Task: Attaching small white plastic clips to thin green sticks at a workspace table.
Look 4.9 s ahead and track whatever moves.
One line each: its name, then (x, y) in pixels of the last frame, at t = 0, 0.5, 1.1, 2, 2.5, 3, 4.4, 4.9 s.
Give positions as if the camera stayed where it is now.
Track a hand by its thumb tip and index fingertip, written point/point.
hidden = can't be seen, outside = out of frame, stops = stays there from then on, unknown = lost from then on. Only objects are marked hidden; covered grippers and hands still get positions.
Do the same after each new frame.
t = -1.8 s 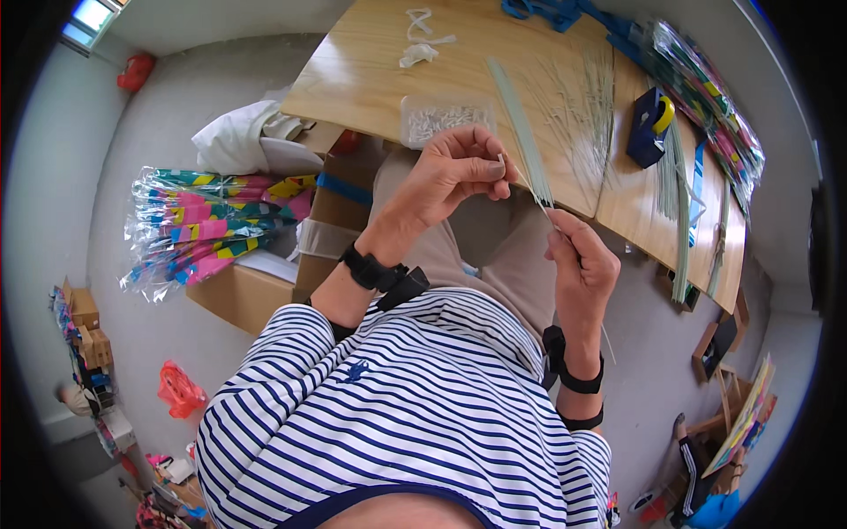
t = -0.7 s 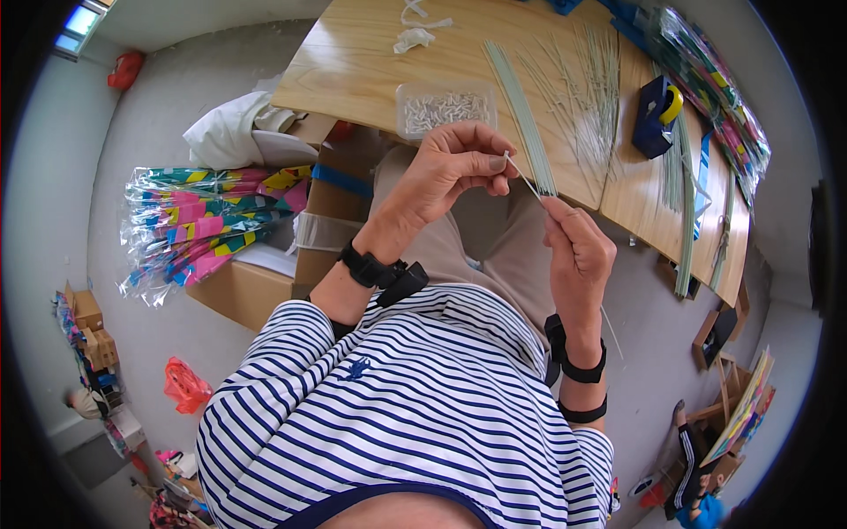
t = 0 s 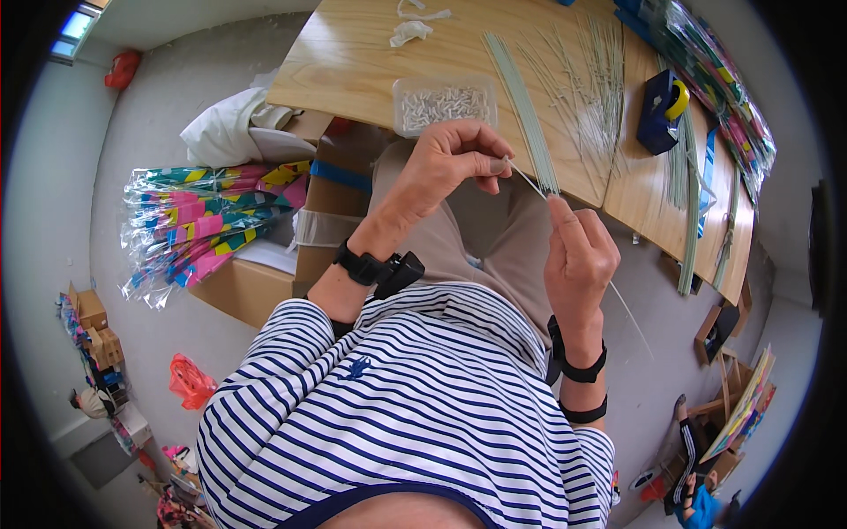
thin green stick: (566, 222) (548, 218) (538, 204) (534, 200) (518, 200) (515, 182) (511, 170) (527, 157)
small white plastic clip: (507, 161) (508, 160) (496, 145) (486, 147) (486, 149) (487, 152) (506, 165) hidden
left hand: (499, 161)/(508, 153) (500, 156)/(506, 149) (490, 143)/(488, 141) (483, 148)/(480, 145) (481, 147)/(480, 146) (481, 148)/(480, 146) (498, 158)/(497, 158) (490, 141)/(489, 138)
right hand: (561, 223)/(556, 200) (547, 217)/(542, 206) (537, 200)/(536, 197) (530, 191)/(526, 189) (512, 193)/(507, 197) (517, 180)/(515, 175) (527, 182)/(522, 177) (533, 167)/(531, 166)

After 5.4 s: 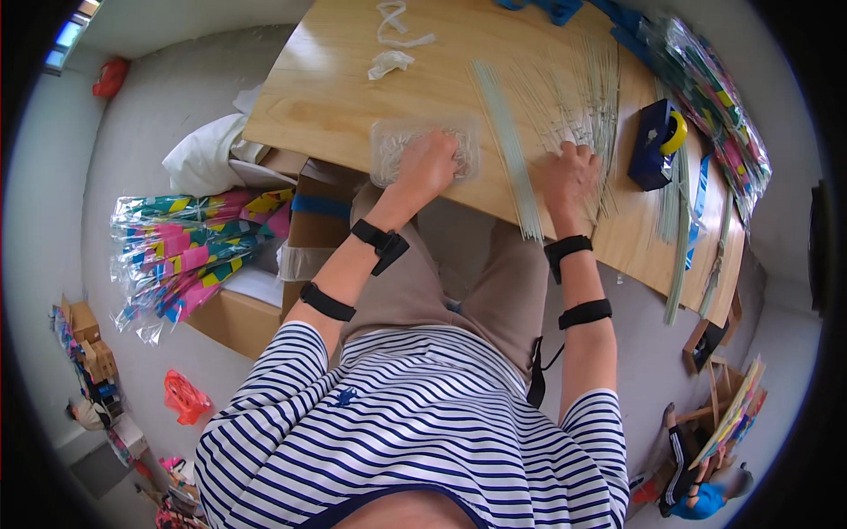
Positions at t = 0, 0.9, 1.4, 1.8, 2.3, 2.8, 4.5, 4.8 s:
thin green stick: hidden hidden hidden (536, 243) (539, 260) (535, 264) (534, 269) (542, 278)
small white plastic clip: hidden hidden hidden (462, 151) (482, 197) (486, 203) (484, 206) (488, 214)
left hand: (451, 162)/(448, 156) (443, 148)/(447, 143) (452, 143)/(453, 142) (460, 152)/(466, 145) (477, 201)/(488, 183) (478, 206)/(487, 196) (474, 208)/(484, 200) (478, 215)/(487, 205)
right hand: (557, 156)/(562, 154) (543, 154)/(543, 151) (552, 143)/(552, 143) (546, 256)/(544, 255) (540, 260)/(539, 251) (532, 258)/(531, 251) stops

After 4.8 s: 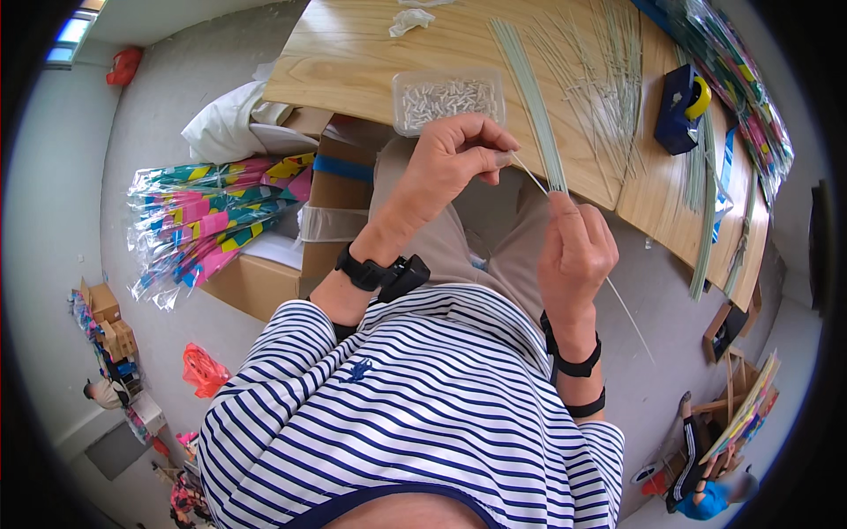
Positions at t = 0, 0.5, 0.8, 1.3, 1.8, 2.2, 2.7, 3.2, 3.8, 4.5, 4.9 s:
thin green stick: (570, 224) (549, 218) (544, 211) (526, 180) (566, 113) hidden hidden hidden hidden hidden hidden
small white plastic clip: (512, 156) (509, 153) (516, 166) (479, 133) hidden hidden hidden hidden hidden hidden hidden
thin green stick: hidden hidden hidden hidden hidden hidden hidden hidden (559, 189) (570, 207) (572, 216)
small white plastic clip: hidden hidden hidden hidden hidden hidden hidden hidden (469, 88) (515, 136) (494, 129)
left hand: (502, 156)/(512, 146) (502, 151)/(507, 125) (508, 164)/(515, 136) (474, 138)/(476, 126) (476, 115)/(474, 107) (476, 114)/(476, 113) (473, 115)/(474, 116) (464, 96)/(461, 95) (459, 87)/(466, 76) (509, 143)/(522, 131) (488, 126)/(497, 119)
right hand: (560, 210)/(558, 198) (548, 210)/(544, 207) (539, 200)/(543, 194) (561, 219)/(560, 218) (573, 131)/(574, 131) (551, 128)/(557, 129) (568, 107)/(567, 101) (557, 119)/(558, 120) (567, 188)/(570, 189) (575, 214)/(572, 202) (574, 220)/(573, 214)

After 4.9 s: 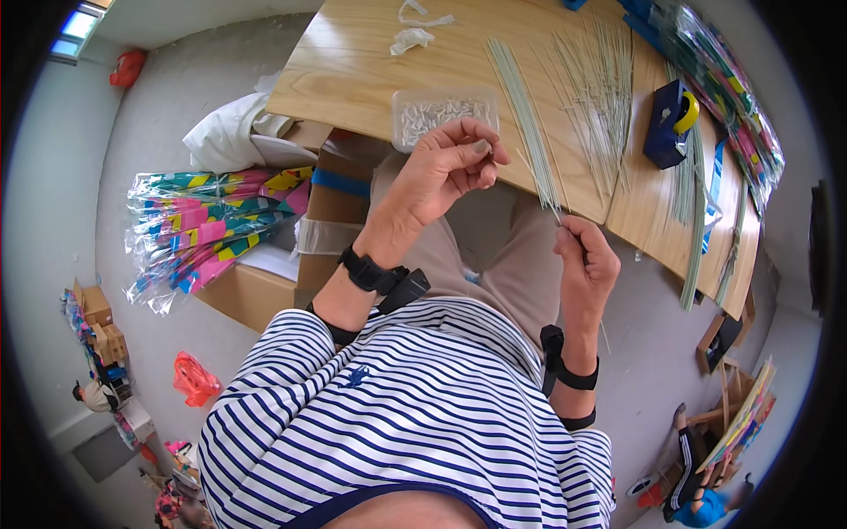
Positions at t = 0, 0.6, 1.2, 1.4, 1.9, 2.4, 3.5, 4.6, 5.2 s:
thin green stick: (562, 229) (551, 195) (548, 196) (544, 202) (564, 215) (555, 228) (545, 233) (521, 204) (507, 182)
small white plastic clip: (488, 145) (518, 170) (523, 192) (525, 199) (501, 168) (492, 155) (493, 167) (488, 160) (476, 145)
left hand: (483, 142)/(492, 136) (508, 165)/(512, 158) (497, 148)/(493, 165) (515, 171)/(510, 177) (495, 172)/(504, 161) (481, 156)/(491, 148) (486, 168)/(494, 149) (486, 163)/(489, 143) (470, 139)/(466, 132)
right hand: (565, 233)/(564, 227) (551, 200)/(549, 196) (551, 198)/(552, 195) (544, 203)/(543, 198) (563, 222)/(559, 196) (554, 234)/(550, 210) (547, 239)/(541, 225) (532, 222)/(541, 208) (553, 239)/(553, 236)

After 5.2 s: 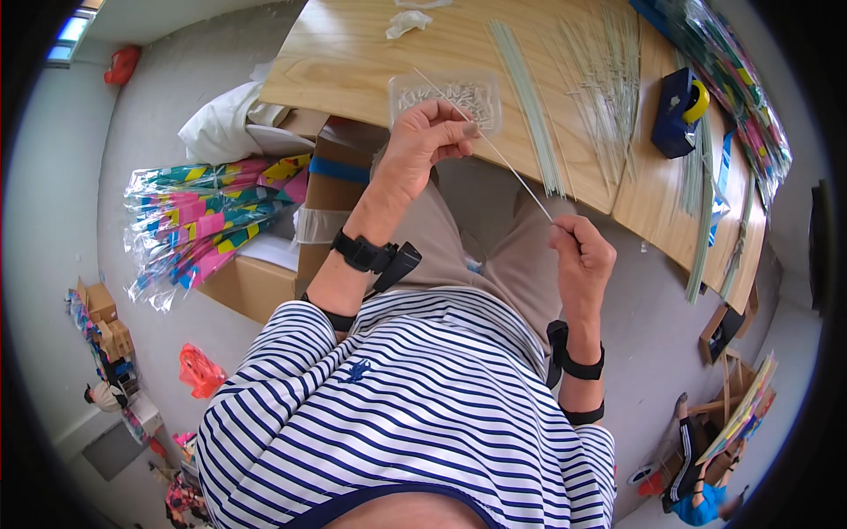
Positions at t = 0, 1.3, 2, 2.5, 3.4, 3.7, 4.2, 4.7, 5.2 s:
small white plastic clip: hidden hidden hidden hidden (502, 141) (498, 140) (506, 148) (508, 153) (512, 166)
left hand: (470, 125)/(467, 117) (484, 111)/(481, 109) (457, 103)/(455, 102) (462, 114)/(462, 111) (496, 137)/(496, 134) (492, 137)/(493, 131) (499, 148)/(503, 139) (501, 153)/(507, 145) (497, 161)/(511, 156)
right hand: (558, 229)/(558, 226) (563, 129)/(566, 127) (551, 129)/(551, 130) (562, 120)/(562, 123) (572, 224)/(571, 214) (566, 227)/(566, 217) (560, 225)/(558, 215) (558, 227)/(555, 218) (564, 232)/(562, 217)

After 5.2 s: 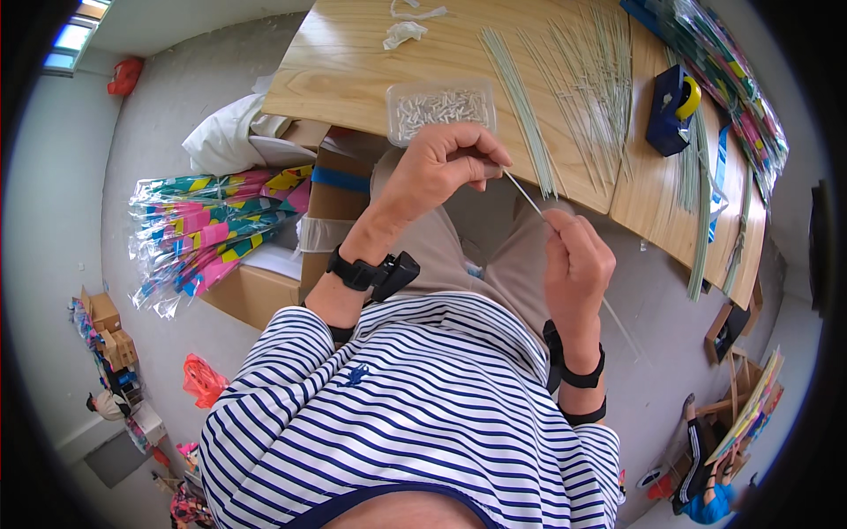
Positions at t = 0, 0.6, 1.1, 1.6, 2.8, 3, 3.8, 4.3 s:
thin green stick: (561, 235) (549, 224) (524, 187) (519, 164) hidden hidden hidden hidden
small white plastic clip: (504, 169) (520, 191) (502, 161) (524, 171) hidden hidden hidden hidden
thin green stick: hidden hidden hidden hidden hidden (556, 124) (569, 218) (564, 218)
left hand: (490, 165)/(504, 159) (512, 184)/(520, 160) (492, 158)/(496, 148) (513, 164)/(514, 157) (465, 118)/(467, 117) (454, 107)/(455, 104) (496, 141)/(496, 138) (499, 149)/(503, 144)
right hand: (558, 231)/(555, 216) (544, 213)/(543, 205) (550, 216)/(551, 213) (538, 180)/(537, 178) (563, 117)/(565, 115) (563, 133)/(561, 129) (572, 223)/(572, 213) (564, 220)/(564, 214)

